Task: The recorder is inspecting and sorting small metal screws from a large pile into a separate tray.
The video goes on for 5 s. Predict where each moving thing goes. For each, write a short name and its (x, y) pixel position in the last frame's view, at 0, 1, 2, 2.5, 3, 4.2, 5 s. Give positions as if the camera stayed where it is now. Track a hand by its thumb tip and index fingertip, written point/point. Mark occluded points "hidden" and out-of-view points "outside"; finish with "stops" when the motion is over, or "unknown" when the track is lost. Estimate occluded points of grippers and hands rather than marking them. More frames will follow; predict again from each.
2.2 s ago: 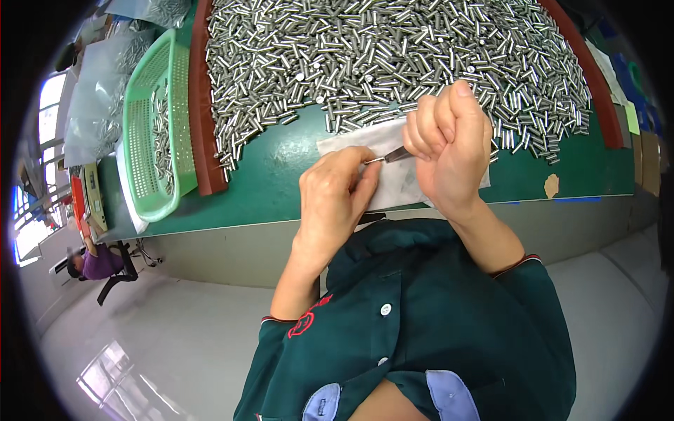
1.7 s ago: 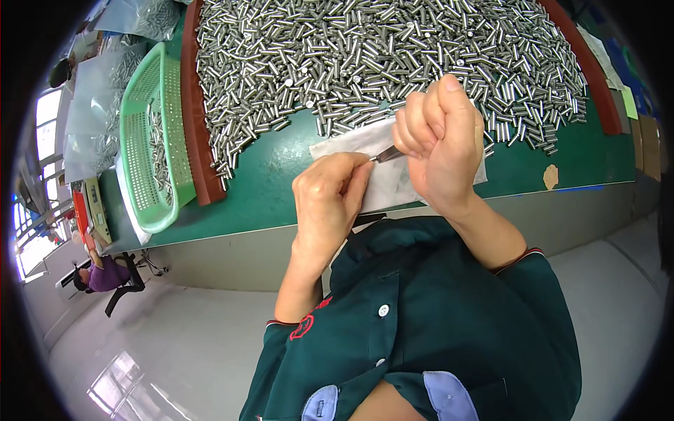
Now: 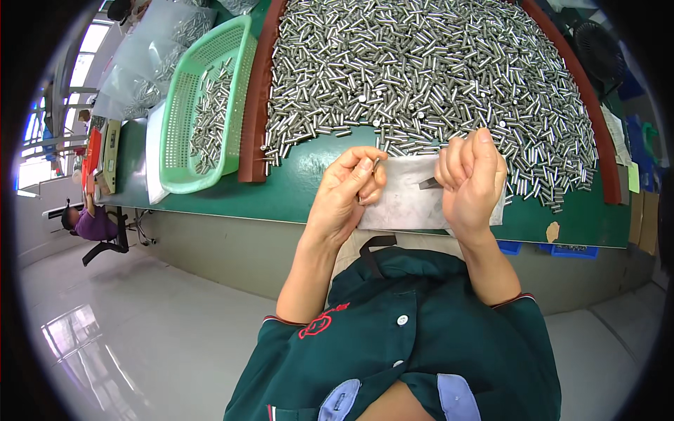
left hand: (367, 162)/(379, 158) (304, 161)/(304, 153) (238, 247)/(240, 237) (296, 192)/(290, 190) (351, 149)/(346, 146) (342, 146)/(340, 141) (346, 153)/(349, 144)

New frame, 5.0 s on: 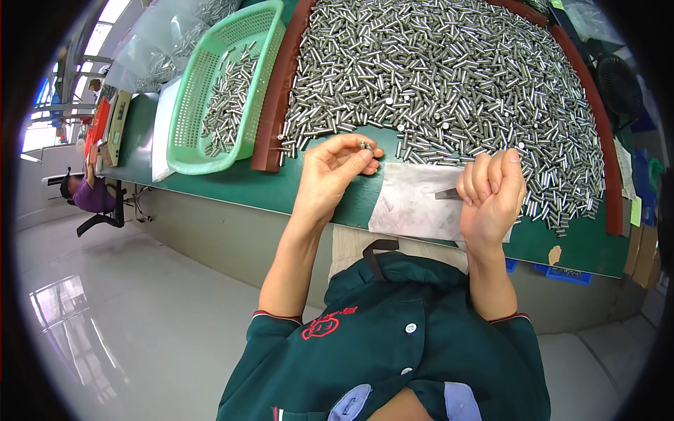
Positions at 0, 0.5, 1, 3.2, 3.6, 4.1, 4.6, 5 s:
pair of small steel pins: (365, 147) (366, 146) (352, 145) hidden hidden hidden hidden hidden
small steel pin: hidden hidden hidden (348, 134) (352, 147) (356, 148) (349, 147) (414, 191)
left hand: (367, 154)/(370, 145) (358, 145)/(374, 140) (337, 144)/(363, 142) (337, 142)/(336, 142) (341, 153)/(345, 147) (348, 153)/(356, 143) (343, 150)/(356, 141) (409, 196)/(403, 191)

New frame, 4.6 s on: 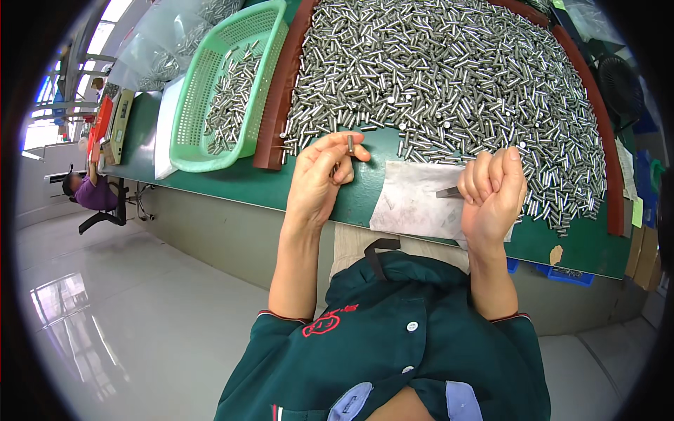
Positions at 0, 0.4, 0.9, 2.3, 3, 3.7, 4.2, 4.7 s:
small steel pin: (351, 144) (415, 188) (424, 190) (404, 171) hidden hidden hidden hidden
small steel pin: hidden hidden hidden hidden hidden (364, 133) (352, 130) (330, 148)
left hand: (345, 147)/(358, 138) (410, 194)/(404, 188) (414, 194)/(409, 194) (403, 178)/(401, 172) (376, 131)/(365, 131) (357, 136)/(366, 128) (345, 132)/(361, 124) (315, 128)/(332, 136)

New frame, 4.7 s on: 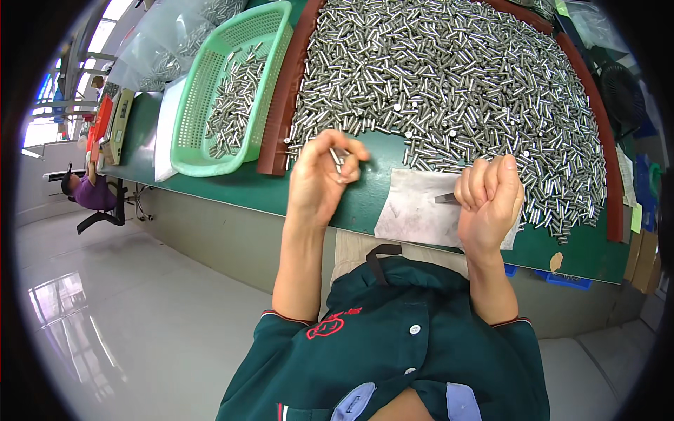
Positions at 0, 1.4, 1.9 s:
left hand: (320, 136)/(338, 145) (346, 144)/(361, 139) (329, 150)/(322, 146)

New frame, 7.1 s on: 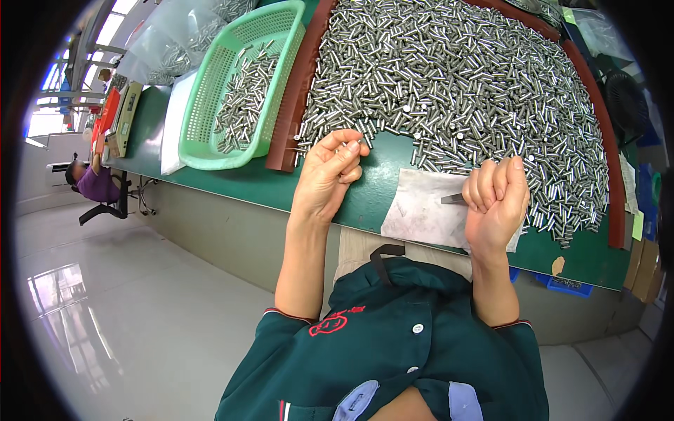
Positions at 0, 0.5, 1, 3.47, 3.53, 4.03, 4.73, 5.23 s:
small steel pin: hidden hidden hidden hidden hidden (368, 140) (404, 168) (437, 203)
left hand: (352, 145)/(357, 135) (348, 140)/(361, 134) (339, 136)/(358, 133) (368, 138)/(354, 140) (366, 139)/(354, 140) (360, 145)/(365, 134) (397, 171)/(401, 170) (427, 206)/(423, 206)

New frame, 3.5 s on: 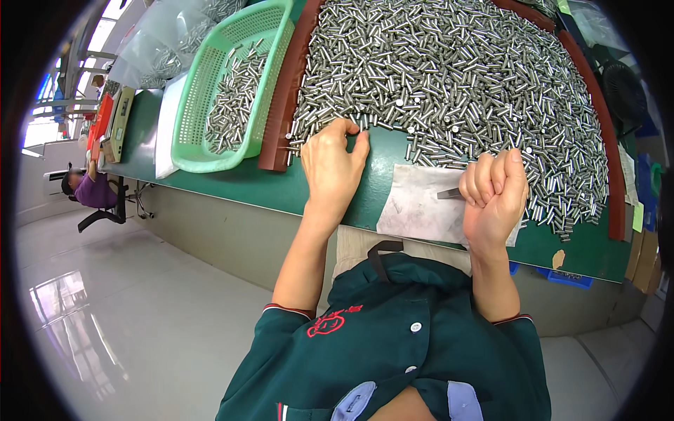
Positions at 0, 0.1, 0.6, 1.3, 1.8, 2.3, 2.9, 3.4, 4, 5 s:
flat metal scraper blade: (449, 194) (449, 194) (450, 193) (452, 194) (459, 199) (457, 200) (455, 202) (467, 196) hidden (445, 205)
small steel pin: hidden hidden (362, 135) (399, 162) (434, 197) (433, 197) (428, 200) (438, 190) hidden hidden
left hand: (362, 133)/(348, 135) (360, 134)/(347, 135) (353, 141)/(359, 130) (391, 166)/(396, 164) (424, 201)/(420, 201) (423, 201)/(418, 201) (419, 204)/(414, 202) (427, 194)/(422, 195) (409, 191)/(405, 191) (376, 136)/(362, 134)

